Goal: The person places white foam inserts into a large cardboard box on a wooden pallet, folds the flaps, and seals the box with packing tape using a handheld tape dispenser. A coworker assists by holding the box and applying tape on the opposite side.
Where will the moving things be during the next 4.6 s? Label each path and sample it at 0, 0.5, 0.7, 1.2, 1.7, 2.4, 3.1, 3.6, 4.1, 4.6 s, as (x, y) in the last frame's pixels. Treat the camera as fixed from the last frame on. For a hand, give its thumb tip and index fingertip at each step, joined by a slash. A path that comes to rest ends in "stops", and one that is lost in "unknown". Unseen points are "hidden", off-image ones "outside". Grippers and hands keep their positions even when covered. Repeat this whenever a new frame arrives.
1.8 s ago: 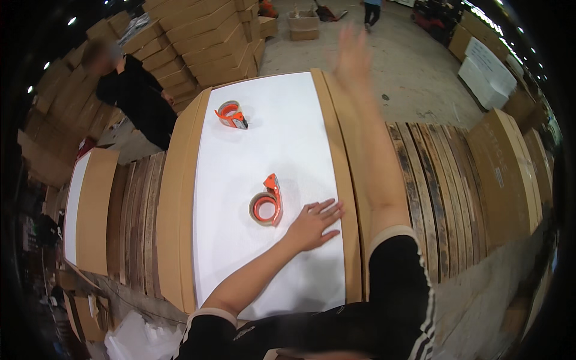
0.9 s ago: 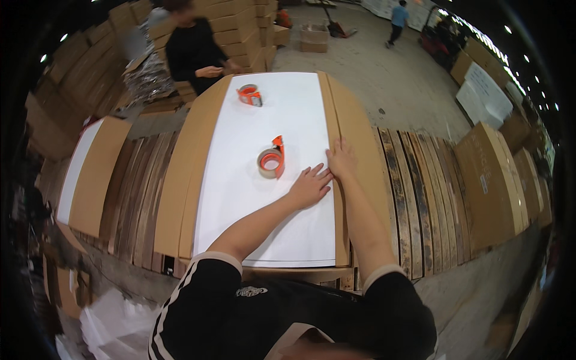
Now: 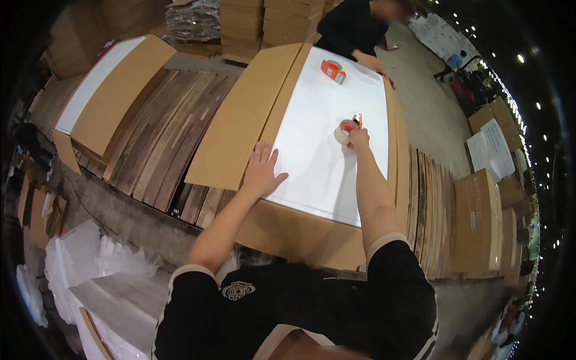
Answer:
orange tape dispenser: (348, 130) (389, 247) (375, 286) (354, 290) (337, 293) (384, 277) (389, 156) stops
large cardboard box: (320, 148) (320, 148) (320, 148) (322, 165) (331, 152) (330, 146) (329, 140) stops
left hand: (282, 169)/(273, 147) (283, 173)/(279, 153) (249, 200)/(242, 185) (219, 223)/(230, 223) (345, 192)/(356, 165) unknown
right hand: (353, 133)/(358, 132) (388, 253)/(396, 243) (375, 288)/(381, 284) (348, 286)/(344, 284) (336, 290)/(335, 287) (383, 282)/(391, 279) (390, 160)/(397, 155) stops

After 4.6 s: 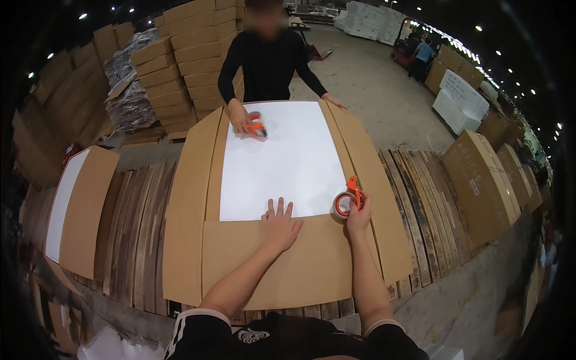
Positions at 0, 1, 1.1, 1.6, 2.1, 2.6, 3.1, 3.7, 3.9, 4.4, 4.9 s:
orange tape dispenser: (348, 200) (351, 204) (351, 204) (349, 201) (336, 137) (338, 135) (356, 191) (370, 247) (370, 246) (400, 297) (371, 275)
large cardboard box: (279, 196) (279, 196) (279, 196) (279, 196) (279, 196) (279, 196) (279, 196) (279, 196) (279, 196) (279, 196) (288, 210)
left hand: (300, 220)/(289, 203) (300, 222)/(289, 204) (300, 221)/(289, 204) (300, 219)/(288, 201) (298, 220)/(287, 202) (298, 220)/(287, 202) (300, 219)/(288, 201) (298, 219)/(286, 201) (298, 219)/(286, 201) (297, 217)/(285, 201) (326, 272)/(314, 248)
right hand: (351, 201)/(358, 190) (354, 204)/(359, 194) (353, 204)/(359, 193) (352, 199)/(359, 189) (344, 132)/(341, 131) (345, 133)/(344, 129) (358, 192)/(360, 179) (373, 247)/(381, 236) (374, 247)/(382, 236) (400, 297)/(409, 286) (420, 239)/(418, 226)

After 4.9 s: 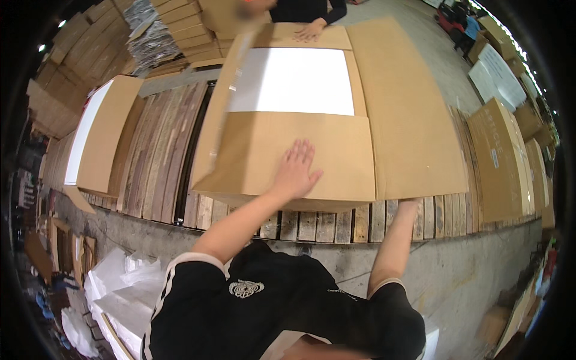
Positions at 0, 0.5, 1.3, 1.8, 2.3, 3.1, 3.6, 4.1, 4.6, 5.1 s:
orange tape dispenser: (365, 184) (326, 137) (317, 122) stops
large cardboard box: (295, 117) (292, 115) (289, 112) (289, 112) (290, 114) (290, 107) (290, 106) (289, 105) (290, 108) (291, 109)
left hand: (320, 173)/(311, 146) (282, 183)/(276, 167) (294, 170)/(290, 141) (165, 119)/(174, 122) (209, 103)/(211, 104) (266, 141)/(256, 114) (302, 160)/(299, 127) (186, 134)/(181, 126) (228, 142)/(215, 121) (130, 150)/(142, 151)
right hand: (424, 167)/(424, 154) (330, 137)/(331, 124) (361, 119)/(364, 110) (447, 131)/(441, 131) (383, 94)/(373, 98) (363, 129)/(361, 131) (364, 130)/(364, 131) (462, 181)/(450, 177) (372, 117)/(367, 117) (463, 160)/(457, 162)

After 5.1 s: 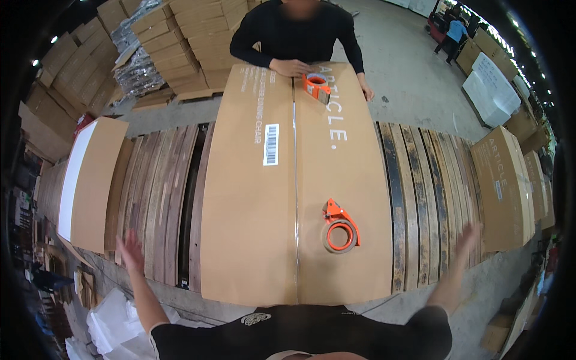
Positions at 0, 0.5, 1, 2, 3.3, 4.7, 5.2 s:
orange tape dispenser: (340, 229) (340, 229) (340, 229) (340, 229) (369, 198) (222, 152) (275, 147)
left hand: (120, 232)/(132, 226) (173, 211)/(185, 204) (184, 217)/(184, 206) (225, 205)/(211, 192) (322, 206)/(301, 173) (326, 218)/(299, 190) (321, 219)/(297, 189)
right hand: (475, 222)/(467, 218) (415, 197)/(406, 192) (409, 198)/(399, 199) (371, 190)/(369, 184) (365, 195)/(371, 176) (213, 148)/(210, 144) (267, 146)/(260, 143)

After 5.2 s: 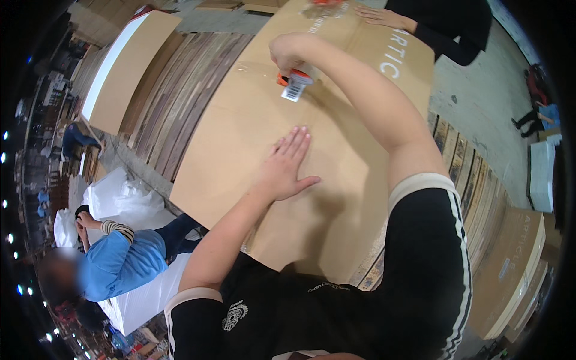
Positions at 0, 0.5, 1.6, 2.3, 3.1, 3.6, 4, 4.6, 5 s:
orange tape dispenser: (296, 76) (446, 152) (363, 283) (377, 271) (364, 231) (362, 235) (373, 243) (381, 250) (380, 250)
left hand: (316, 179)/(306, 134) (315, 180)/(307, 135) (302, 210)/(305, 163) unknown
right hand: (293, 74)/(288, 68) (451, 155)/(445, 144) (362, 288)/(369, 287) (368, 285)/(387, 283) (360, 257)/(381, 247) (359, 257)/(379, 246) (366, 259)/(383, 250) (370, 265)/(388, 256) (371, 265)/(389, 256)

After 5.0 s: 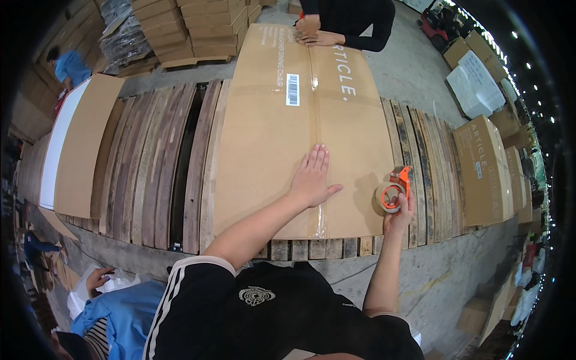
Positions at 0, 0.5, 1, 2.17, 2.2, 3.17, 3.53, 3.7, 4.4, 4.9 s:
orange tape dispenser: (392, 193) (392, 193) (394, 193) (391, 196) (391, 196) (392, 188) (389, 188) (359, 167) (324, 218) (296, 265)
right hand: (400, 194)/(405, 183) (400, 195)/(405, 183) (400, 196)/(405, 184) (399, 198)/(404, 187) (399, 197)/(404, 186) (400, 188)/(405, 179) (398, 186)/(402, 179) (361, 163)/(369, 153) (324, 209)/(330, 208) (301, 268)/(304, 267)

